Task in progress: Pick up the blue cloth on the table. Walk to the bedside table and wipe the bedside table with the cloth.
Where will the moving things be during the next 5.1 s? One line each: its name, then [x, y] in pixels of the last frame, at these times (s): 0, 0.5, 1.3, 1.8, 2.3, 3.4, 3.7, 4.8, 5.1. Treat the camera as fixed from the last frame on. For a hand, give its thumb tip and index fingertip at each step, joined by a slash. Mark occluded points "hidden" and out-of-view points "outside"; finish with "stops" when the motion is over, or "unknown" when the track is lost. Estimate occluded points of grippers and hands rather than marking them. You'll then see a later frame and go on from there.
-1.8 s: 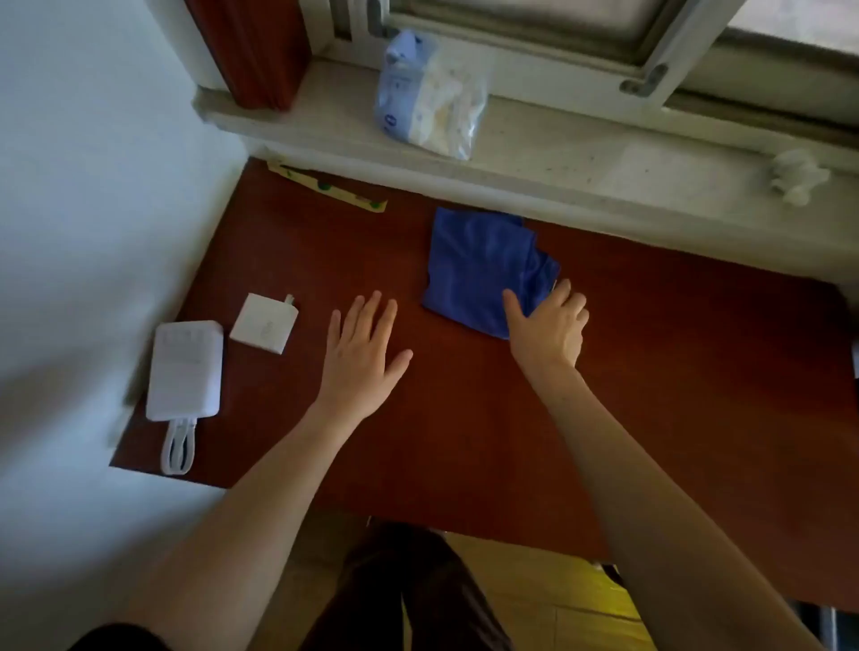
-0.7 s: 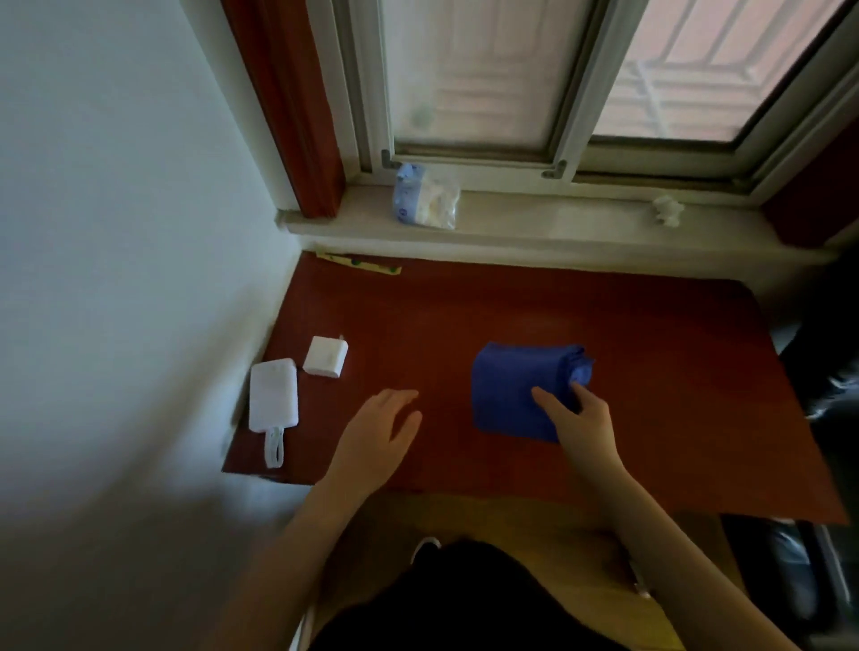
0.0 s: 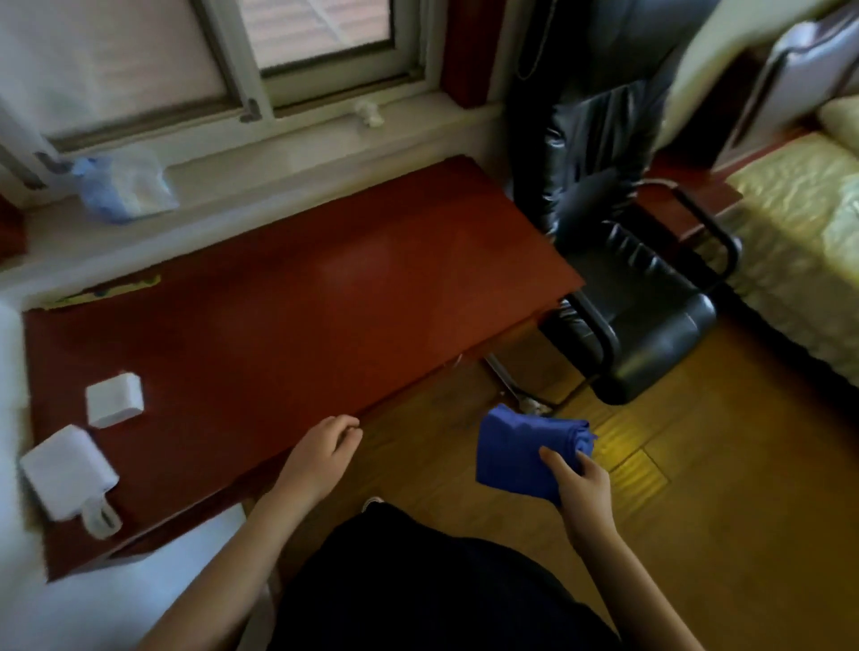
folded blue cloth: [530, 454] outside outside outside outside [746, 157] [693, 187] [615, 183] [631, 176]
left hand: [361, 424]/[362, 419] [602, 509]/[593, 503] [769, 354]/[771, 364] outside [836, 261]/[838, 267] [701, 183]/[682, 188] [664, 204]/[646, 204] [657, 208]/[637, 208] [656, 210]/[636, 210]
right hand: [542, 451]/[542, 447] outside outside outside outside [749, 152]/[750, 152] [708, 185]/[703, 185] [619, 190]/[602, 184] [634, 183]/[619, 175]

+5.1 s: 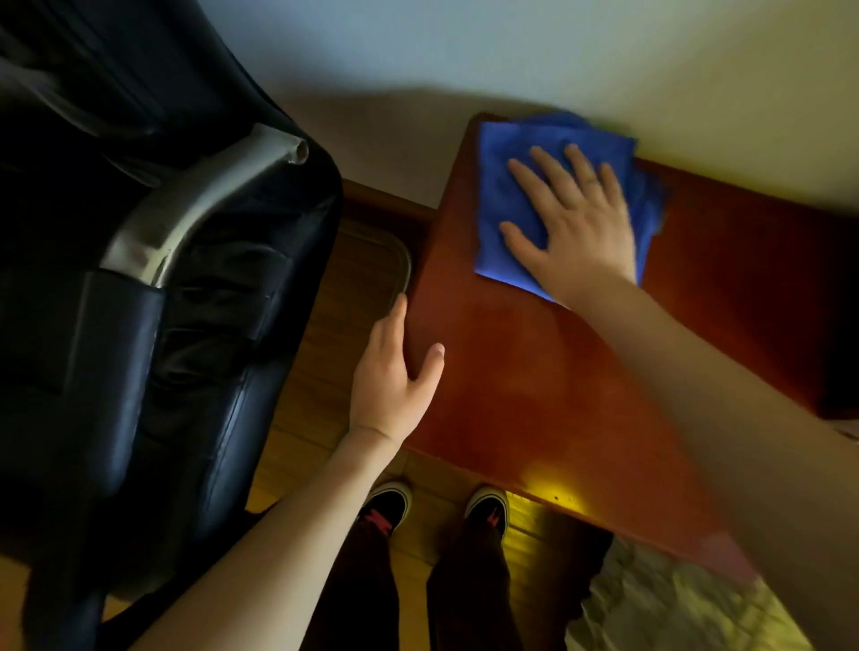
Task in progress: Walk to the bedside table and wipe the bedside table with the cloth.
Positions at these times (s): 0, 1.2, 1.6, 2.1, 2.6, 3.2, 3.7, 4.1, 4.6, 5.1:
folded blue cloth: [564, 207] [545, 197] [654, 459] [786, 295] [682, 491] [750, 458] [536, 364] [566, 236] [617, 285] [622, 438]
right hand: [510, 226]/[522, 169] [481, 216]/[503, 162] [585, 467]/[614, 411] [727, 296]/[761, 248] [615, 516]/[656, 466] [692, 454]/[741, 410] [474, 375]/[508, 318] [505, 259]/[538, 199] [550, 283]/[598, 232] [551, 432]/[603, 387]

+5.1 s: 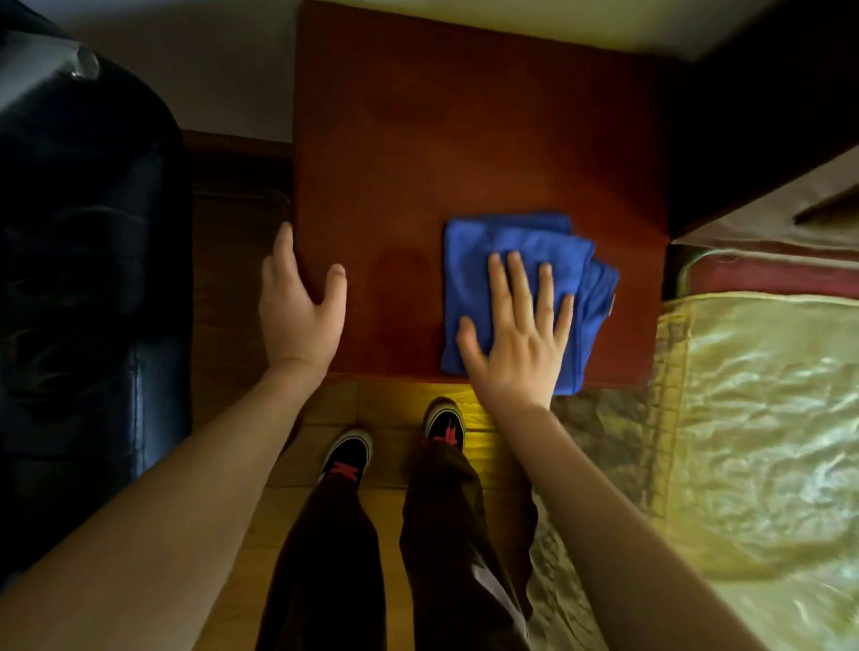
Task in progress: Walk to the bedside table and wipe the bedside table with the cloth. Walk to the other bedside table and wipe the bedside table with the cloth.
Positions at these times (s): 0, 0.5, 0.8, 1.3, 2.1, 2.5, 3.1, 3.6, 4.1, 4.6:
folded blue cloth: [525, 301] [520, 307] [511, 312] hidden hidden hidden hidden hidden outside outside
left hand: [336, 261]/[285, 221] [335, 264]/[284, 224] [318, 293]/[290, 265] unknown
right hand: [465, 316]/[499, 262] [525, 334]/[604, 337] [523, 326]/[541, 338] unknown

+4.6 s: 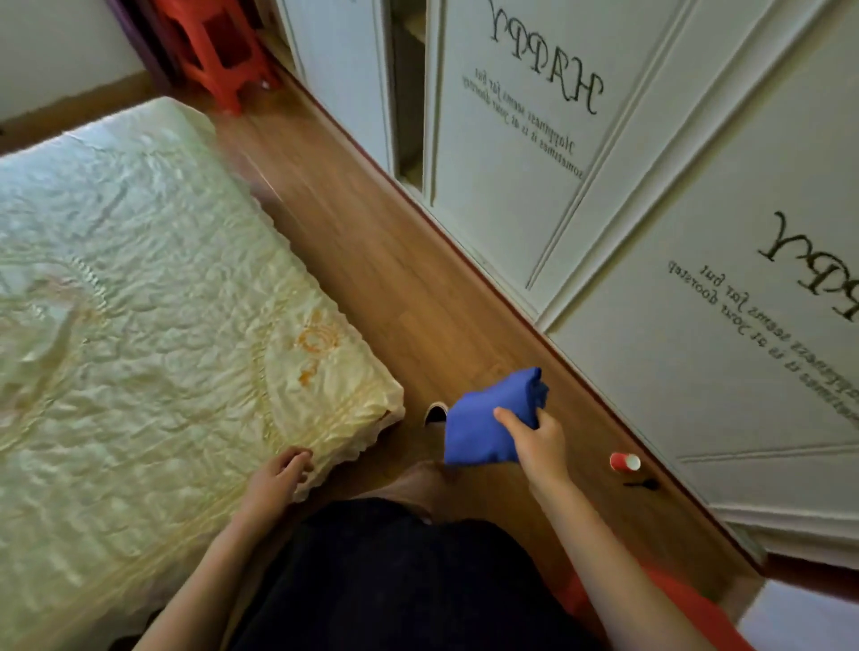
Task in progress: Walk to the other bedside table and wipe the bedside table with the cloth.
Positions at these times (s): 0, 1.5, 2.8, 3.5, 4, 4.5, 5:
folded blue cloth: [493, 419] [344, 28] outside outside outside outside outside
left hand: [305, 457]/[318, 461] [265, 102]/[273, 99] outside outside outside outside outside
right hand: [495, 410]/[505, 408] [342, 13]/[347, 24] outside outside outside outside outside

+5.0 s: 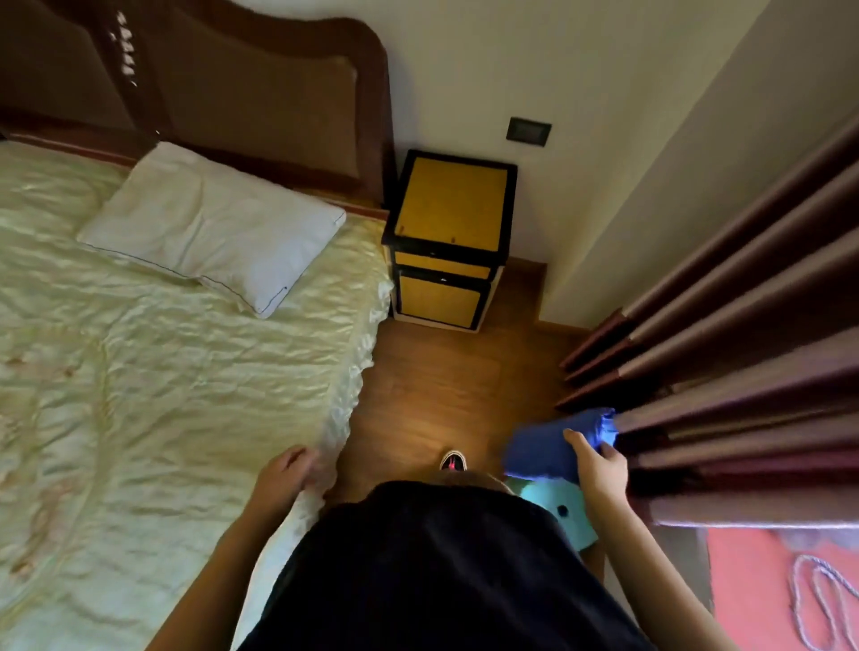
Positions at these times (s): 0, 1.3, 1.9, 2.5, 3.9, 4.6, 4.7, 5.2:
folded blue cloth: [557, 447] [472, 222] [482, 211] [480, 232] [437, 166] [422, 168] [421, 163] [425, 224]
left hand: [314, 457]/[321, 468] [395, 211]/[386, 210] [393, 210]/[395, 220] stops
right hand: [567, 435]/[570, 443] [475, 226]/[483, 238] [466, 214]/[477, 202] [466, 242]/[474, 228] [417, 170]/[422, 159] [403, 172]/[405, 161] [402, 166]/[405, 156] [403, 233]/[408, 215]

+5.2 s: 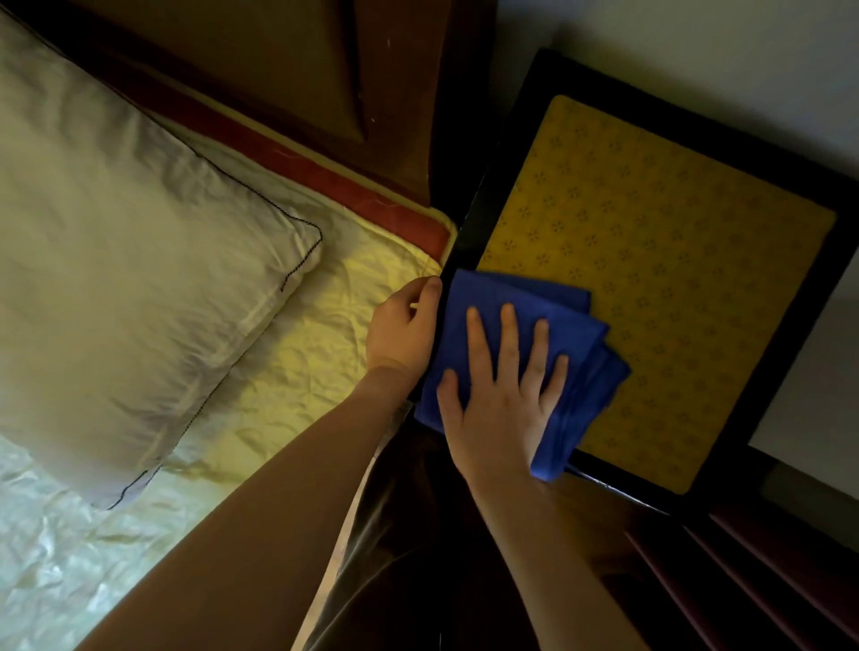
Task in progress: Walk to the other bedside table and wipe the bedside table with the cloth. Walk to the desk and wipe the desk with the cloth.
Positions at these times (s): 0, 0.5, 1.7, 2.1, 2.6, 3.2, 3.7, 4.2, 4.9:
folded blue cloth: [519, 368] [612, 218] [579, 393] [563, 374] [568, 395] hidden outside outside outside
left hand: [431, 279]/[449, 290] [436, 278]/[452, 305] [434, 282]/[439, 326] [432, 288]/[452, 304] [414, 360]/[427, 367] unknown
right hand: [455, 372]/[481, 316] [545, 221]/[577, 165] [507, 388]/[546, 336] [584, 422]/[665, 415] [573, 422]/[585, 410] unknown

